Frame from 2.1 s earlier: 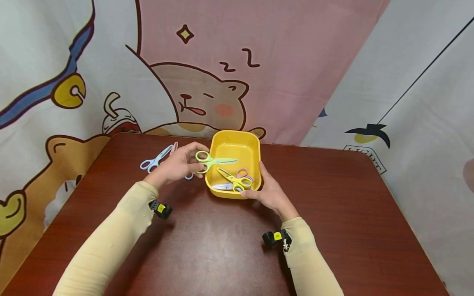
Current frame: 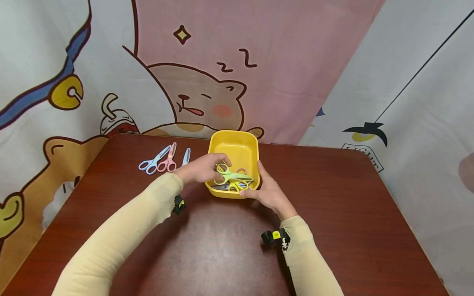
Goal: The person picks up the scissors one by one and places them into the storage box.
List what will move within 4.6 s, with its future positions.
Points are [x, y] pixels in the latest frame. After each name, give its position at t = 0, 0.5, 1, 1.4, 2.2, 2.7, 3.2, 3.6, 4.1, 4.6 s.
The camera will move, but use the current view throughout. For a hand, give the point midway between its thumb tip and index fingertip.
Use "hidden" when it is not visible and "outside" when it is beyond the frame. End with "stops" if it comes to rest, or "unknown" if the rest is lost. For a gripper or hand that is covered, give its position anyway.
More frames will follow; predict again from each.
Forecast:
light green scissors: [232, 176] [232, 177] [231, 174] [229, 161] stops
left hand: [231, 173] [230, 174] [231, 171] [227, 166] [211, 161] [199, 160] [189, 159] [180, 157] [172, 159] [165, 159]

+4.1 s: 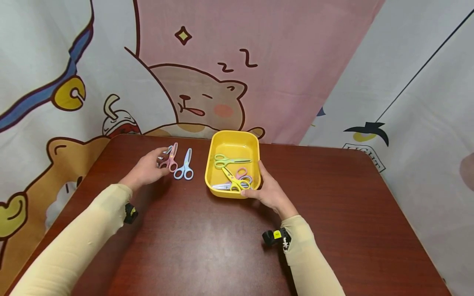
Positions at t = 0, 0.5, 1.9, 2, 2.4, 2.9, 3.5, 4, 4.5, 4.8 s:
left hand: [173, 159] [166, 159] [156, 164] [157, 164] [157, 164] [158, 164] [159, 162] [155, 161] [155, 162] [154, 158]

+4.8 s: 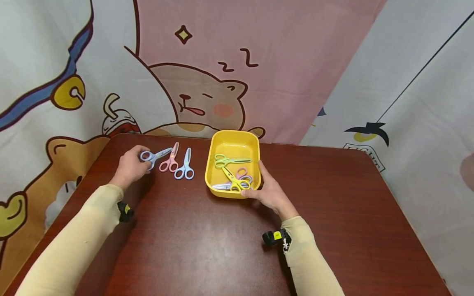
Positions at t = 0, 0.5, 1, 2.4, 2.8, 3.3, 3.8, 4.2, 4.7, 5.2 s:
light blue scissors: [156, 156] [152, 154] [154, 152] [169, 148] [174, 147] [179, 147] [187, 147] [195, 148] [207, 149] [214, 152]
left hand: [153, 158] [150, 154] [151, 152] [165, 147] [169, 146] [174, 146] [183, 146] [191, 146] [202, 146] [211, 149]

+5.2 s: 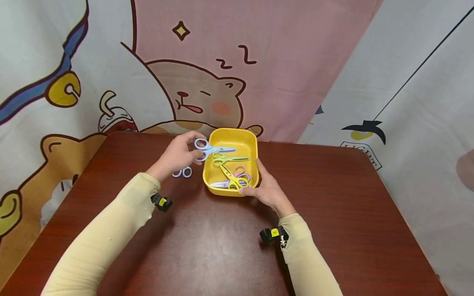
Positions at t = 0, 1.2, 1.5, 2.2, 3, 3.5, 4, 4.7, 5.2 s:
light blue scissors: [213, 150] [225, 161] [227, 164] [232, 169] [232, 174] [231, 176] [230, 166] stops
left hand: [209, 147] [224, 158] [227, 159] [231, 165] [229, 171] [229, 171] [229, 167] [216, 159] [206, 156]

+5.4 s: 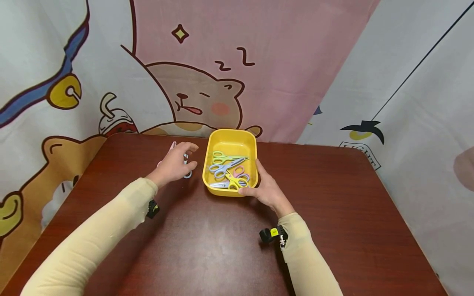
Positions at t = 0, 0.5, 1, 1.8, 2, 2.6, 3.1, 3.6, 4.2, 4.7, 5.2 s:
pink scissors: [173, 146] [173, 146] [173, 146] [173, 146] [173, 146] [173, 146] [170, 157] stops
left hand: [201, 155] [191, 152] [183, 152] [174, 153] [173, 153] [172, 157] [173, 160] [174, 162] [175, 162] [174, 161] [171, 159]

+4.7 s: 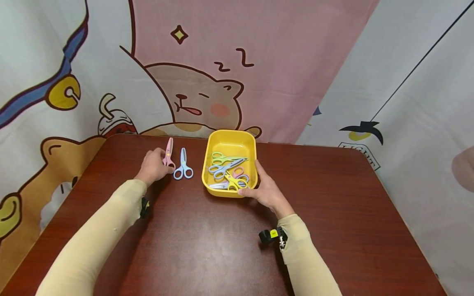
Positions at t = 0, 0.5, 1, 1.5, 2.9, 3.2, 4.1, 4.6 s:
pink scissors: [168, 155] [168, 157] [167, 156] [165, 154] [176, 149] [182, 149] [192, 149] [199, 150]
left hand: [174, 162] [171, 160] [170, 158] [169, 153] [177, 148] [182, 147] [192, 147] [198, 148]

